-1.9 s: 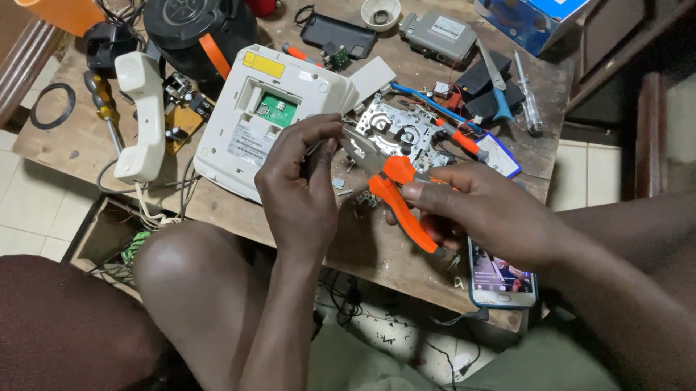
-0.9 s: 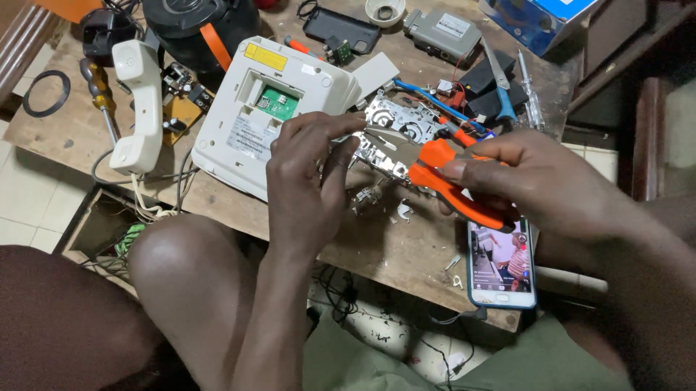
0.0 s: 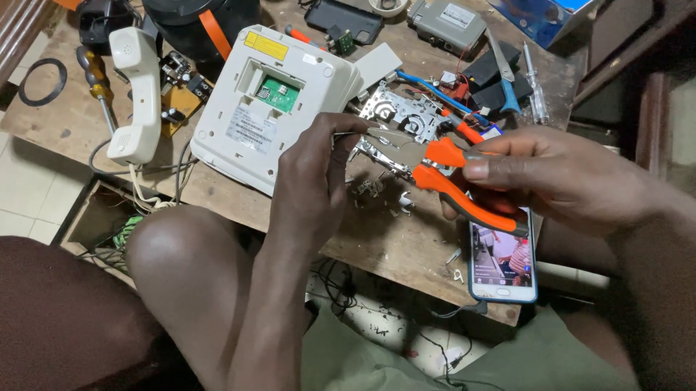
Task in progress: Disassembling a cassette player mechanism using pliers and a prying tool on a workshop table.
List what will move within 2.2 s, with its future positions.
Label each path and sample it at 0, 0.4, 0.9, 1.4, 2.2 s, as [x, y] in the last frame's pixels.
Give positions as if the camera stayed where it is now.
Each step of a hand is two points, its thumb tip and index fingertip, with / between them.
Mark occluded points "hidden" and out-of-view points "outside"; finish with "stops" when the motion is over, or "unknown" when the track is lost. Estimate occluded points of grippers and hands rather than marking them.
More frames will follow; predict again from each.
orange-handled pliers: [435, 165] [429, 168] [414, 172] [408, 165] [419, 164]
thin perforated metal bracket: [346, 134] [343, 134] [335, 132] [324, 122] [334, 125]
left hand: [352, 140]/[362, 126] [348, 142]/[358, 129] [337, 145]/[346, 130] [333, 132]/[336, 123] [346, 134]/[351, 126]
right hand: [464, 171]/[482, 205] [460, 175]/[482, 206] [445, 173]/[413, 201] [438, 158]/[408, 186] [445, 154]/[403, 188]

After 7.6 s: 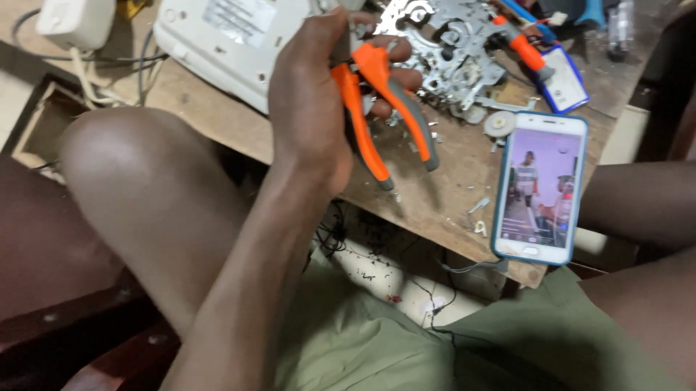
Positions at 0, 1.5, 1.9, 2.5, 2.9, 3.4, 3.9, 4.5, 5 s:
orange-handled pliers: [365, 78] [361, 73] [362, 78] [363, 80] [361, 79] [361, 77] [392, 99] [384, 96] [370, 88]
thin perforated metal bracket: hidden hidden hidden hidden hidden hidden [367, 25] [339, 33] [317, 31]
small white plastic gear: [499, 125] [499, 125] [499, 125] [499, 125] [499, 125] [499, 125] [499, 125] [475, 128] hidden
left hand: [337, 15]/[371, 28] [330, 13]/[370, 22] [331, 20]/[372, 24] [331, 18]/[368, 30] [333, 24]/[366, 35] [335, 19]/[362, 33] [387, 40]/[382, 81] [375, 48]/[354, 58] [355, 38]/[340, 34]

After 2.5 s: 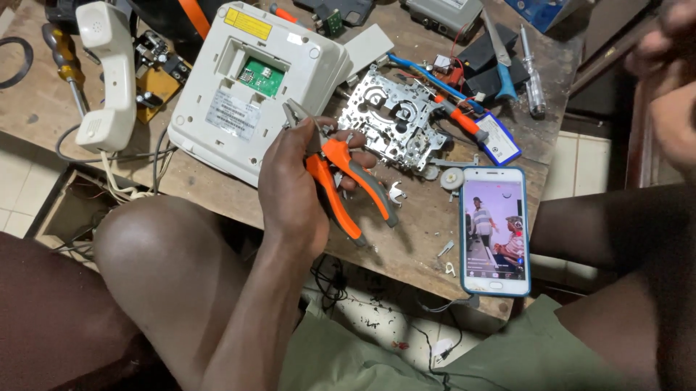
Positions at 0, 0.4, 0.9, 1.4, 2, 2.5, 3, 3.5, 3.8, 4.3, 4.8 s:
orange-handled pliers: [331, 161] [329, 160] [329, 159] [355, 172] [350, 169] [340, 162] [369, 181] [377, 176] [381, 176] [386, 173] [396, 174]
thin perforated metal bracket: hidden hidden hidden [329, 123] [310, 128] [294, 126] [312, 122] [280, 108] [281, 107] [277, 103] [288, 108]
small white plastic gear: [451, 179] [451, 179] [451, 179] [451, 179] [430, 184] hidden hidden hidden hidden hidden hidden
left hand: [301, 122]/[330, 126] [304, 125]/[330, 129] [304, 122]/[326, 129] [345, 132]/[345, 160] [338, 135]/[324, 143] [323, 129]/[313, 126] [327, 119]/[347, 123] [307, 116]/[309, 108] [307, 112]/[312, 109] [298, 112]/[307, 105] [308, 118]/[318, 110]
right hand: outside [524, 113]/[547, 104] [452, 194]/[449, 164] [451, 189]/[444, 155] [427, 203]/[420, 176] [402, 200]/[422, 186] [377, 206]/[396, 225] [411, 188]/[372, 207] [414, 183]/[403, 221] [416, 190]/[379, 224] [432, 181]/[432, 201]

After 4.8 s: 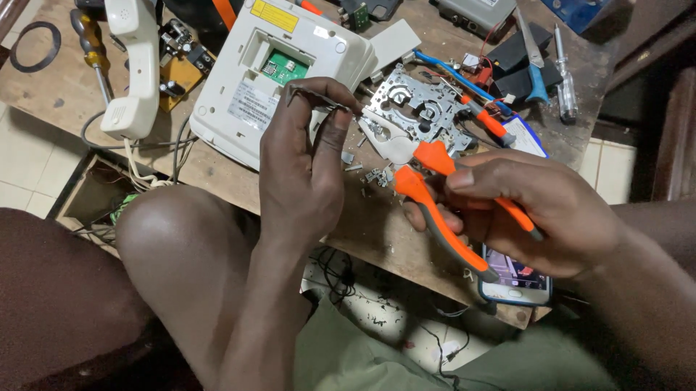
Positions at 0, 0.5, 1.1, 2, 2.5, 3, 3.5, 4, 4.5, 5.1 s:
orange-handled pliers: [422, 172] [415, 170] [414, 175] [442, 149] [441, 147] [452, 141] [455, 143] [457, 143] [457, 142] [450, 145]
thin perforated metal bracket: [320, 99] [322, 99] [330, 112] [347, 83] [357, 94] [375, 105] [380, 106] [378, 110] [380, 111] [376, 122]
left hand: [339, 110]/[349, 103] [341, 106]/[348, 102] [351, 114]/[352, 108] [357, 112]/[344, 87] [361, 117]/[354, 95] [376, 126]/[373, 103] [378, 126]/[378, 107] [377, 124]/[376, 109] [378, 126]/[379, 110] [372, 145]/[368, 113]
right hand: [459, 180]/[459, 202] [443, 180]/[410, 201] [430, 187]/[404, 219] [445, 164]/[468, 204] [457, 171]/[449, 151] [467, 165]/[468, 145] [460, 187]/[473, 151] [472, 174]/[492, 164] [473, 177]/[487, 156] [465, 163]/[464, 165]

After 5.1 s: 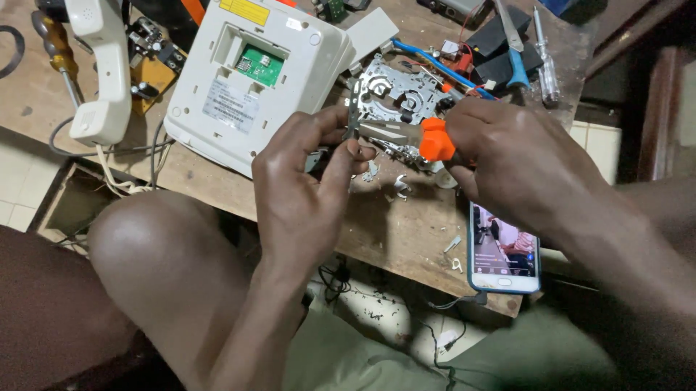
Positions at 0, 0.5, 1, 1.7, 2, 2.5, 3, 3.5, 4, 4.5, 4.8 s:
orange-handled pliers: [433, 139] [424, 146] [422, 151] [428, 148] [420, 157] [422, 164] [440, 150] [408, 173] [475, 112] [426, 160] [416, 169]
thin perforated metal bracket: [353, 119] [352, 121] [359, 108] [341, 152] [346, 145] [357, 135] [337, 145] [337, 131] [338, 128] [343, 125] [346, 126]
left hand: [350, 143]/[344, 110] [344, 141]/[349, 110] [350, 136]/[357, 107] [260, 91]/[369, 96] [312, 128]/[392, 90] [348, 138]/[396, 105] [289, 96]/[345, 93] [285, 94]/[328, 54] [286, 94]/[336, 90] [303, 95]/[338, 85] [312, 98]/[341, 94]
right hand: [449, 157]/[448, 159] [443, 180]/[465, 171] [448, 181]/[460, 169] [452, 174]/[458, 157] [444, 176]/[452, 173] [458, 183]/[462, 184] [458, 178]/[483, 169] [418, 150]/[396, 226] [498, 80]/[520, 146] [436, 136]/[429, 211] [425, 144]/[406, 233]

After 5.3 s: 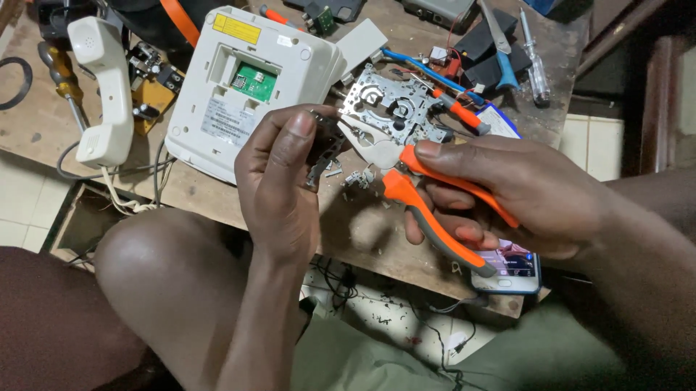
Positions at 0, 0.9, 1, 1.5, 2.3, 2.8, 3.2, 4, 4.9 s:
thin perforated metal bracket: [328, 141] [319, 145] [320, 145] [335, 147] [341, 138] [333, 140] [336, 142] [335, 142] [324, 106]
left hand: [303, 120]/[325, 115] [299, 126]/[305, 149] [300, 127]/[307, 151] [316, 122]/[325, 146] [310, 110]/[334, 104] [307, 110]/[333, 108] [307, 111]/[333, 107] [313, 115]/[333, 122] [336, 117]/[329, 111]
right hand: [415, 147]/[463, 203] [408, 152]/[384, 206] [404, 154]/[377, 209] [400, 146]/[450, 203] [410, 144]/[382, 199] [409, 145]/[434, 201] [415, 145]/[374, 189] [404, 148]/[399, 215] [417, 143]/[384, 193]

